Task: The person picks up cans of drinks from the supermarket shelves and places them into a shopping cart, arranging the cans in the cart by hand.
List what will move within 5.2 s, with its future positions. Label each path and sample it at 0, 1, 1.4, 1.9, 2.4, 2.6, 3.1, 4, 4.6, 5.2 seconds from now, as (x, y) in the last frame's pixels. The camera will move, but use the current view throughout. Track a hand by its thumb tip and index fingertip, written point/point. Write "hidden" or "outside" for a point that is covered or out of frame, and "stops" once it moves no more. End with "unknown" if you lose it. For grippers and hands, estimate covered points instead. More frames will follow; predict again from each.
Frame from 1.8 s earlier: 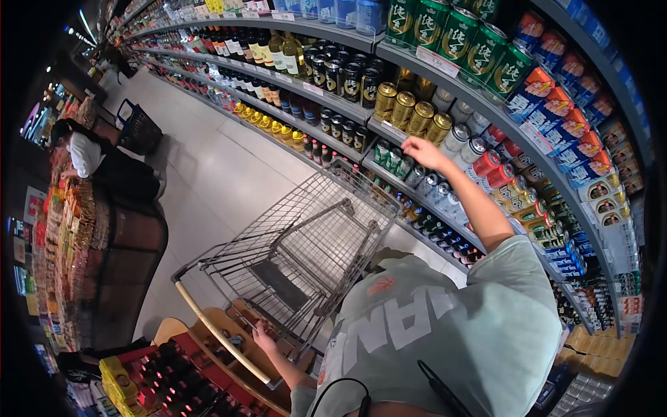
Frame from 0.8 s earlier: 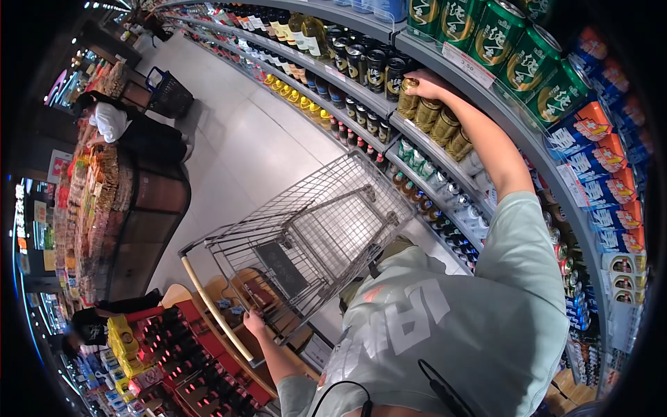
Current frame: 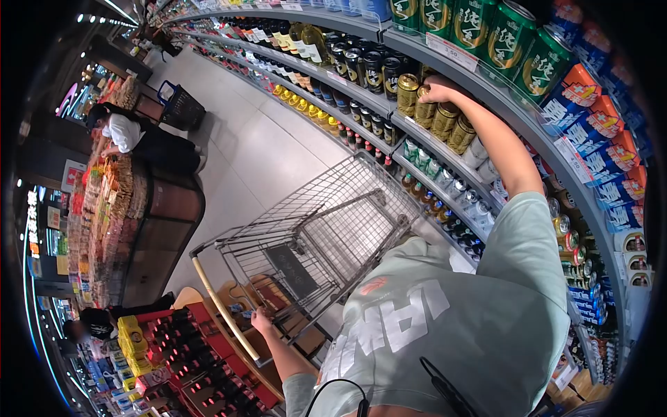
right hand: (419, 102)/(427, 86) (399, 95)/(407, 70) stops

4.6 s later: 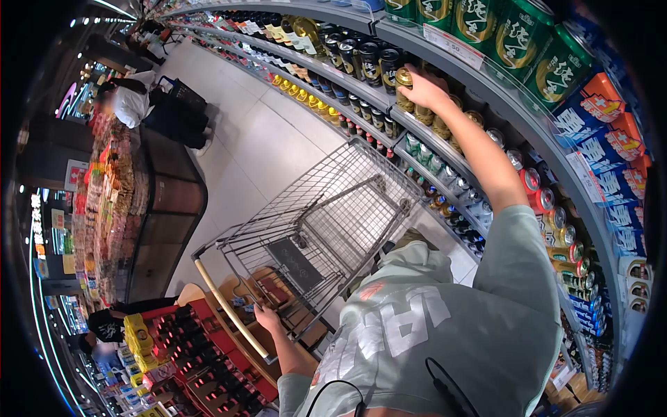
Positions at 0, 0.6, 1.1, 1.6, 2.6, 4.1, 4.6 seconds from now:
gold drink can: (404, 89) (405, 88) (404, 89) (403, 89) (302, 225) (297, 227) (299, 229)
gold drink can: (423, 114) (423, 111) (424, 111) (425, 107) (321, 225) hidden hidden
right hand: (402, 88)/(409, 64) (400, 89)/(408, 64) (397, 91)/(408, 72) (396, 91)/(405, 70) (304, 231)/(289, 214) (301, 234)/(286, 224) (302, 234)/(286, 225)

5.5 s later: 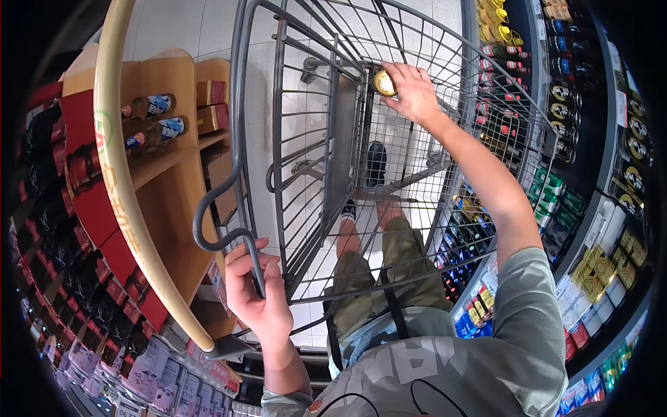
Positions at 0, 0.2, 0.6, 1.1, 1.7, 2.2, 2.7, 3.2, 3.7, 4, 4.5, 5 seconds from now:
left hand: (271, 266)/(263, 257) (270, 265)/(262, 257) (271, 262)/(262, 257) (270, 263)/(247, 246) (360, 358)/(309, 382) (559, 366)/(564, 362) (593, 321)/(608, 310) (590, 303)/(600, 297) (590, 308)/(599, 301) (590, 304)/(599, 299) (593, 303)/(606, 302) (579, 318)/(601, 309)
right hand: (387, 97)/(385, 64) (389, 99)/(388, 64) (395, 108)/(393, 74) (458, 251)/(455, 246) (476, 332)/(470, 333) (467, 343)/(465, 341) (449, 336)/(447, 331) (452, 334)/(448, 328) (461, 325)/(458, 319) (452, 321)/(449, 316) (441, 324)/(438, 318) (437, 335)/(433, 328)

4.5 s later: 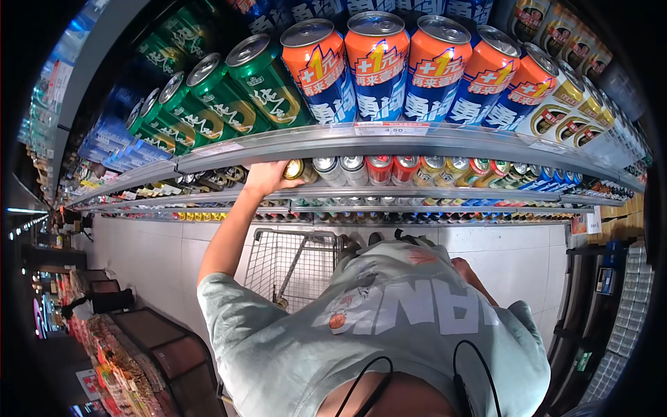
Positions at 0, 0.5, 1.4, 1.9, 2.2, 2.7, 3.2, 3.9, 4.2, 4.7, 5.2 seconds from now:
gold drink can: (299, 170) (287, 235) (296, 326) (298, 316) (297, 313) (293, 313) (292, 311) (293, 309) (288, 312) stops
left hand: (301, 183)/(293, 148) (294, 249)/(272, 226) (303, 330)/(284, 324) (300, 320)/(287, 314) (293, 319)/(280, 313) (296, 319)/(281, 313) (291, 326)/(278, 327) (286, 326)/(274, 328) (280, 326)/(271, 335) (268, 324)/(267, 325) (271, 324)/(270, 326)
right hand: (450, 260)/(446, 262) (460, 265)/(457, 265) (310, 308)/(312, 308) (295, 308)/(297, 316) (291, 306)/(292, 312) (286, 307)/(287, 311) (284, 305)/(285, 310) (287, 304)/(288, 309) (280, 306)/(286, 309) (271, 315)/(273, 304) (273, 309)/(277, 301)

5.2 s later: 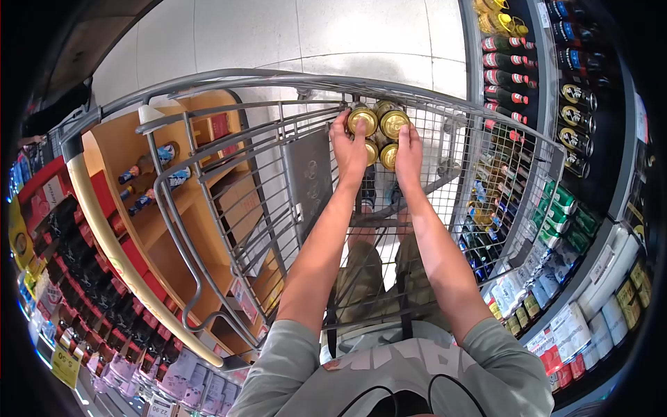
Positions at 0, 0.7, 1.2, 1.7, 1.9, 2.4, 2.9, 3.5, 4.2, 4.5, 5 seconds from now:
left hand: (362, 121)/(347, 112) (350, 117)/(349, 108) (345, 123)/(341, 115) (357, 191)/(350, 177) (403, 250)/(427, 253) (417, 401)/(428, 400) outside outside/(492, 408) (571, 357)/(586, 350) (570, 341)/(582, 339) (570, 340)/(584, 338)
right hand: (401, 127)/(408, 122) (402, 123)/(405, 113) (407, 127)/(410, 117) (447, 191)/(436, 195) (459, 282)/(458, 272) (401, 414)/(413, 403) (398, 414)/(411, 409) outside/(489, 413) (563, 358)/(579, 348) stops

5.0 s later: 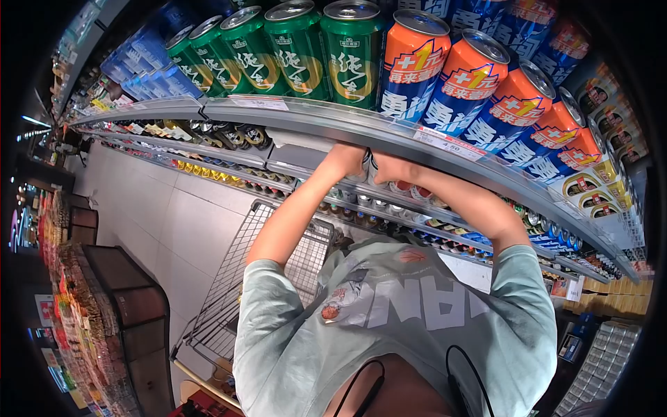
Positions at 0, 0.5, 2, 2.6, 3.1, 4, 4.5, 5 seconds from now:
silver-white drink can: (363, 164) (363, 163) (272, 323) (274, 311) (267, 310) stops
silver-white drink can: (374, 169) (375, 169) (273, 295) (276, 296) (271, 298) stops
left hand: (359, 173)/(369, 142) (360, 178)/(364, 143) (276, 326)/(261, 322) (276, 314)/(264, 309) (271, 311)/(259, 308) (272, 307)/(259, 311) (272, 310)/(259, 315) (280, 314)/(283, 313)
right hand: (378, 179)/(373, 151) (377, 180)/(372, 154) (274, 308)/(264, 292) (276, 302)/(268, 291) (269, 304)/(264, 291) (269, 306)/(264, 291) (275, 304)/(268, 287) (288, 305)/(291, 309)

